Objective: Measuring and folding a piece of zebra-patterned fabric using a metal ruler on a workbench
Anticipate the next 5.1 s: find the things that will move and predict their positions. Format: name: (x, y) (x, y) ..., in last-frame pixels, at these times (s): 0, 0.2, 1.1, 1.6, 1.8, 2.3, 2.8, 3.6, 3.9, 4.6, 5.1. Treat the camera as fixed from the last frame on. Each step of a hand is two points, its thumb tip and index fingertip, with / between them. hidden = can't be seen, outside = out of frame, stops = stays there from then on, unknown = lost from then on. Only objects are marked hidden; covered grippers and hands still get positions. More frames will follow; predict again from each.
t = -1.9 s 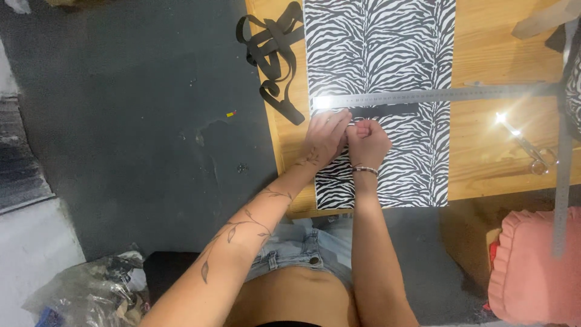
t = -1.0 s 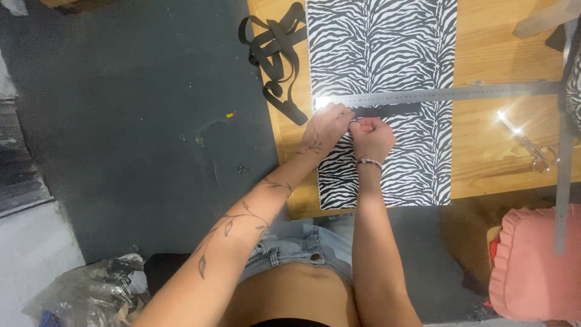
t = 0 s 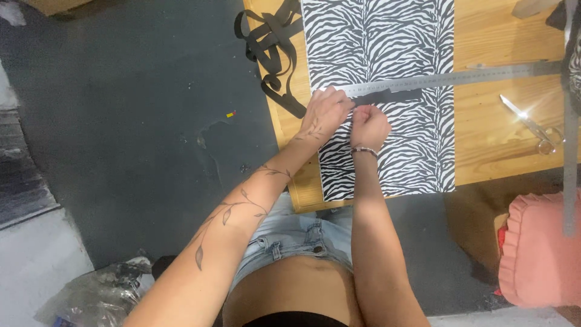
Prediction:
left hand: (349, 110)/(349, 109) (350, 110)/(352, 106) (348, 108)/(353, 103) (349, 107)/(353, 104) (350, 106)/(354, 104) (349, 106)/(354, 102) (349, 106)/(355, 104) (345, 107)/(353, 98) (345, 106)/(351, 98) (334, 97)/(337, 82) (337, 92)/(336, 78)
right hand: (359, 111)/(359, 111) (359, 111)/(358, 112) (360, 109)/(360, 110) (360, 109)/(359, 109) (359, 108)/(359, 108) (361, 108)/(361, 110) (357, 104)/(362, 108) (357, 118)/(361, 116) (359, 110)/(360, 106) (418, 118)/(419, 115) (457, 118)/(459, 114)

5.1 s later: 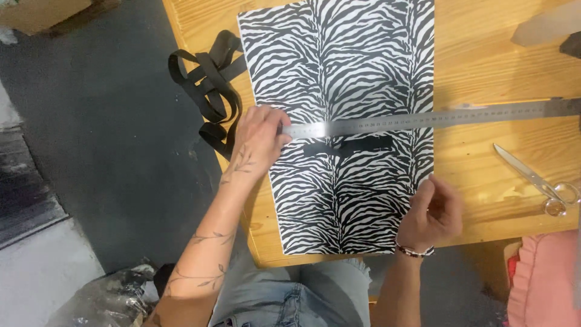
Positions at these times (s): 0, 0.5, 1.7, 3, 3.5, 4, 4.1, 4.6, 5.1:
metal ruler: (420, 120) (426, 109) stops
short black strap: (346, 147) (346, 147) (346, 147) (353, 150) (354, 153) stops
left hand: (290, 139)/(287, 124) (270, 147)/(266, 130) (304, 145)/(294, 142) (314, 153)/(303, 145) stops
right hand: (430, 182)/(434, 177) (334, 174)/(336, 168) (319, 157)/(325, 164) (319, 162)/(321, 158) (323, 162)/(323, 160) (322, 165)/(339, 174) (322, 166)/(339, 174) (322, 166)/(339, 175) (324, 161)/(324, 155)

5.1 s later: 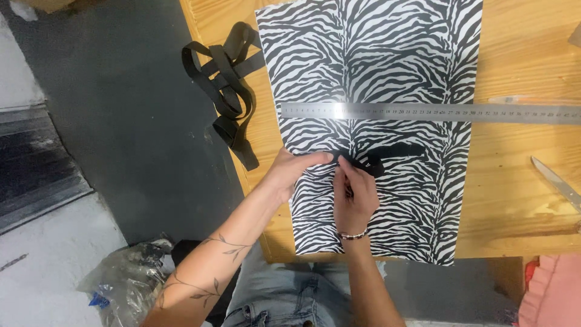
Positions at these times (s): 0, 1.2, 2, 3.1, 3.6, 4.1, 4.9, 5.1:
left hand: (329, 160)/(319, 148) (333, 151)/(323, 144) (334, 155)/(323, 145) (331, 155)/(320, 146) (331, 152)/(319, 142) (334, 167)/(319, 140) (331, 174)/(319, 155) (333, 161)/(318, 148)
right hand: (341, 167)/(341, 162) (340, 167)/(341, 158) (336, 162)/(356, 161) (340, 165)/(356, 185) (331, 163)/(353, 179) (338, 169)/(345, 173) (342, 167)/(350, 169) (335, 161)/(344, 164)

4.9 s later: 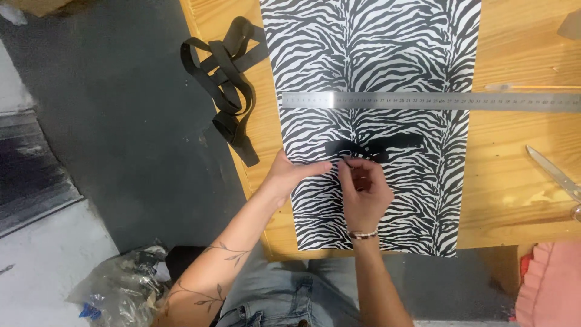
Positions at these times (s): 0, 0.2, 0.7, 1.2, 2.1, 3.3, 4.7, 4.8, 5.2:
left hand: (334, 168)/(321, 150) (335, 156)/(320, 144) (325, 158)/(317, 144) (334, 155)/(320, 144) (330, 156)/(304, 143) (326, 146)/(319, 143) (326, 143)/(320, 138) (325, 144)/(318, 140) (330, 149)/(320, 139)
right hand: (344, 161)/(353, 163) (337, 156)/(345, 158) (334, 158)/(341, 162) (397, 190)/(397, 192) (543, 60)/(556, 64) (336, 160)/(339, 162) (331, 158)/(333, 162) (330, 157)/(335, 161) (336, 171)/(350, 174)

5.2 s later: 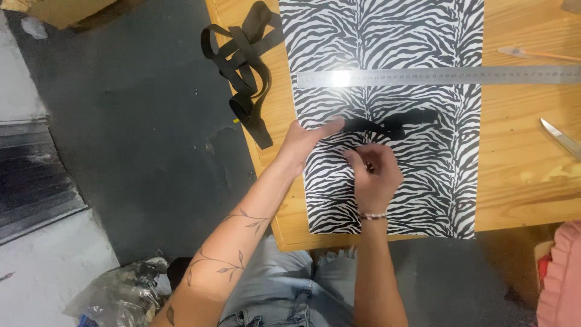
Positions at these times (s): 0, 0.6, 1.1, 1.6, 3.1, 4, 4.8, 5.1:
zebra-patterned fabric piece: (387, 96) (392, 96) (392, 96) (392, 86) (388, 99) stops
translucent plastic pin box: outside outside outside outside (478, 90) (534, 96) (566, 18) (558, 15)
left hand: (343, 123)/(332, 117) (345, 160)/(329, 140) (340, 169)/(306, 152) (299, 144)/(331, 123) (565, 106)/outside outside outside (564, 34)/outside
right hand: (349, 148)/(362, 150) (443, 143)/(450, 143) (489, 128)/(496, 127) (475, 105)/(483, 105) (537, 122)/(543, 114) outside (548, 129)/(555, 120) (519, 146)/(520, 140)

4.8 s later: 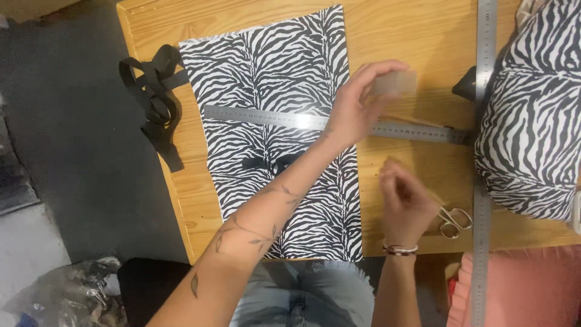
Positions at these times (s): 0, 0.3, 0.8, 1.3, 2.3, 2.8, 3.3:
left hand: (396, 98)/(404, 70) (378, 100)/(374, 62) (186, 179)/(194, 170) (200, 177)/(211, 172) (218, 183)/(240, 182) (213, 212)/(247, 211) (219, 240)/(232, 236)
right hand: (388, 170)/(391, 164) (383, 181)/(383, 175) (341, 189)/(343, 187) (330, 180)/(327, 175) (325, 161)/(329, 159) (329, 166)/(328, 160) (251, 219)/(249, 218)

